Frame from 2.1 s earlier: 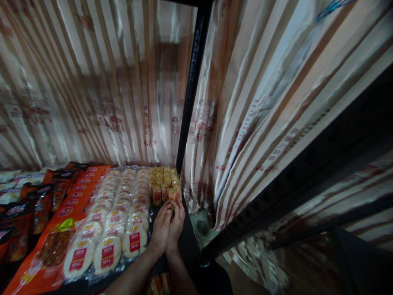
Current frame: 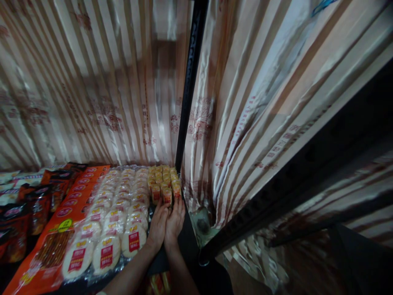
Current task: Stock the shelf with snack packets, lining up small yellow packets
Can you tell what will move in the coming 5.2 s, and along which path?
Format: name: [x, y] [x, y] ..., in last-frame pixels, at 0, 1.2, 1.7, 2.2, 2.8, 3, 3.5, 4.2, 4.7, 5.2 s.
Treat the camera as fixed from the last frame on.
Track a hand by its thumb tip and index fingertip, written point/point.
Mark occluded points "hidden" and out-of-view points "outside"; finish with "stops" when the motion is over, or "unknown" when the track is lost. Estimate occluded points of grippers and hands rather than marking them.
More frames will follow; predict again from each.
left hand: [166, 210]/[170, 205] [166, 209]/[169, 203] [164, 205]/[164, 198] [164, 203]/[164, 197] [164, 201]/[165, 195] [164, 200]/[164, 194] [163, 198]/[164, 191] [159, 205]/[158, 195] [161, 202]/[158, 194] [162, 204]/[160, 195]

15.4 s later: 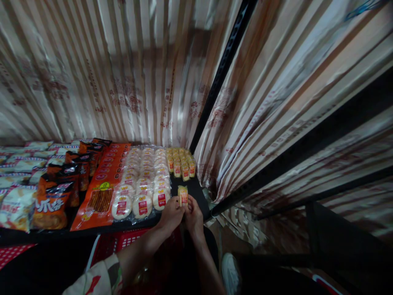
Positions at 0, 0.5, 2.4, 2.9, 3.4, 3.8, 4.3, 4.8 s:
small yellow snack packet with red label: [183, 197] [183, 190] [174, 172] stops
right hand: [185, 203]/[186, 195] [185, 201]/[185, 191] [175, 181]/[174, 179] [174, 180]/[176, 177] [173, 180]/[174, 177] [174, 180]/[177, 173] [174, 180]/[178, 174] [174, 179]/[176, 176]

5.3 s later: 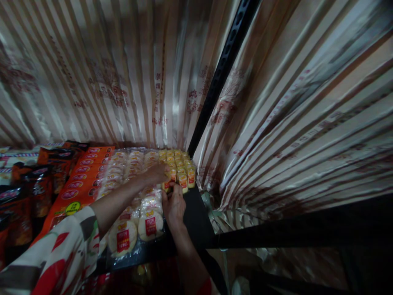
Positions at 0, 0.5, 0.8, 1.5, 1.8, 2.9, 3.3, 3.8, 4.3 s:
small yellow snack packet with red label: [166, 183] [165, 182] [165, 184] [166, 181] [167, 182] [165, 172] [165, 172] [165, 174] [166, 175]
left hand: [167, 178]/[169, 174] [165, 177]/[168, 174] [164, 175]/[166, 174] [163, 174]/[167, 170] [165, 176]/[169, 172] [166, 180]/[170, 181] [168, 184]/[172, 184] [169, 195]/[172, 194] [167, 198]/[168, 196]
right hand: [165, 191]/[169, 186] [166, 190]/[167, 184] [173, 193]/[170, 183] [175, 197]/[173, 180] [176, 197]/[173, 180] [171, 197]/[166, 184] [193, 190]/[194, 180] [188, 189]/[192, 180] [187, 191]/[189, 187]

